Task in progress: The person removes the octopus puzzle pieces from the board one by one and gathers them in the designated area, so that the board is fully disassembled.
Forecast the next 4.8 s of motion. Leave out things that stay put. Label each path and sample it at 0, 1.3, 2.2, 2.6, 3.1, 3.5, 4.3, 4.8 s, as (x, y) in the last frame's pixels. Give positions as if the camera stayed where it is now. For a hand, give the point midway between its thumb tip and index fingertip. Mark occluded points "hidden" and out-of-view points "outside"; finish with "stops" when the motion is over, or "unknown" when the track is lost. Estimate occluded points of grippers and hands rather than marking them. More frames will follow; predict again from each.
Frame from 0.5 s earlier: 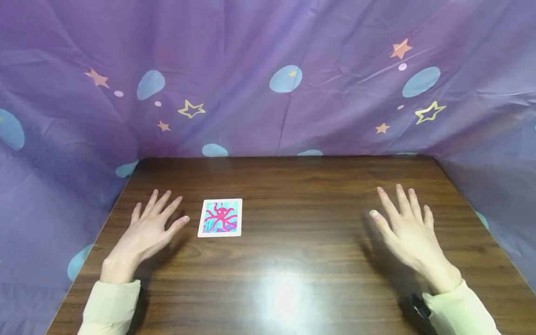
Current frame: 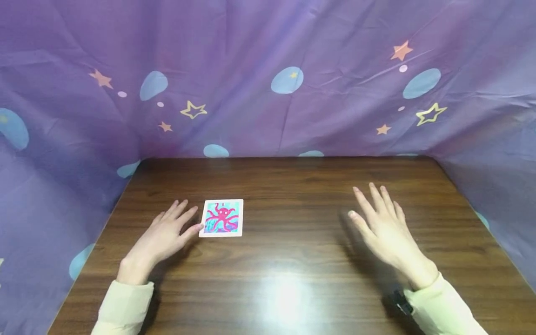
left hand: (208, 216) (225, 226) (228, 223) (228, 225) (228, 228) stops
right hand: (358, 199) (257, 194) (228, 199) (226, 203) (224, 205) (221, 206) stops

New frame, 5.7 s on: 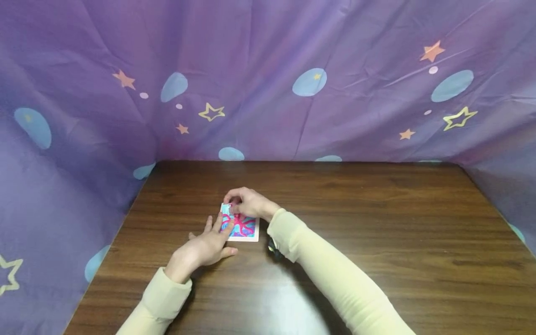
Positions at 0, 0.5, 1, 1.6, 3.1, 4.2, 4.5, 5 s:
blue and pink corner puzzle piece: (227, 209) (228, 201) (255, 182) (292, 191) (304, 198) stops
right hand: (236, 208) (237, 198) (265, 178) (301, 186) (313, 189) (314, 188) (314, 188) (306, 185)

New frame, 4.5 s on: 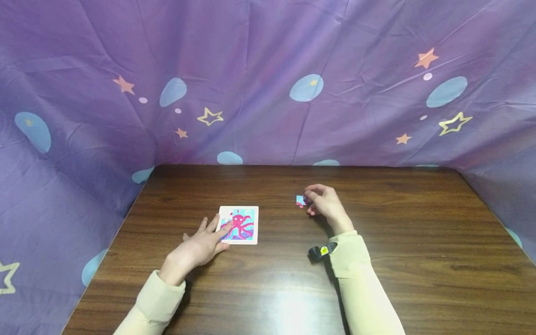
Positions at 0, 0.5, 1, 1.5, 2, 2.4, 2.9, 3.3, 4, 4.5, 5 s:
blue and pink edge puzzle piece: (239, 214) (239, 214) (239, 214) (239, 214) (239, 214) (237, 215) (237, 214) (237, 215) (233, 217) (239, 209) (243, 203)
right hand: (312, 191) (304, 189) (268, 198) (246, 212) (245, 214) (244, 214) (243, 216) (244, 216) (245, 215) (249, 207) (254, 199)

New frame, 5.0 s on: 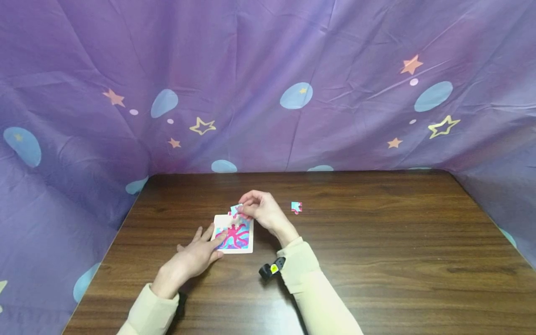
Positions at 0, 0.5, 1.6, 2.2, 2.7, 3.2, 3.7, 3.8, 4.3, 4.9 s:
blue and pink edge puzzle piece: (237, 210) (250, 201) (320, 197) (324, 205) stops
right hand: (248, 206) (261, 197) (330, 194) (332, 202) (330, 203) (330, 200) (333, 192) (331, 190) (312, 187) (288, 195)

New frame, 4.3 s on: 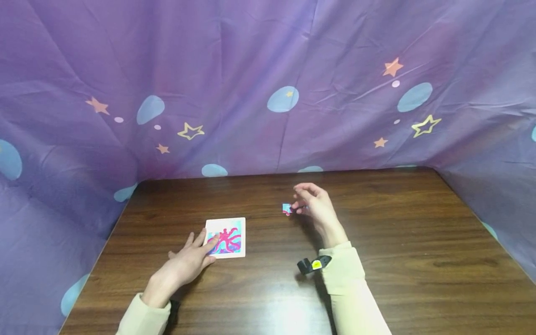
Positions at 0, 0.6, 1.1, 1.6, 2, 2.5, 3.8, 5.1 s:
mostly blue corner puzzle piece: (236, 226) (236, 226) (236, 226) (236, 226) (236, 226) (236, 226) (238, 225) (281, 197)
right hand: (302, 188) (279, 196) (259, 208) (248, 215) (242, 221) (240, 224) (242, 226) (286, 194)

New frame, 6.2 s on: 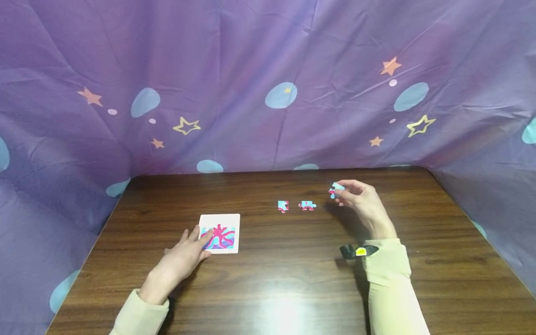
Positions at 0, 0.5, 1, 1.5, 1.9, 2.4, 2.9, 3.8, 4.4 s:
mostly blue corner puzzle piece: (337, 190) (335, 200) (333, 203) stops
right hand: (341, 188) (340, 195) (339, 198) (338, 200) (338, 194) (327, 184) (281, 188) (224, 218) (215, 225)

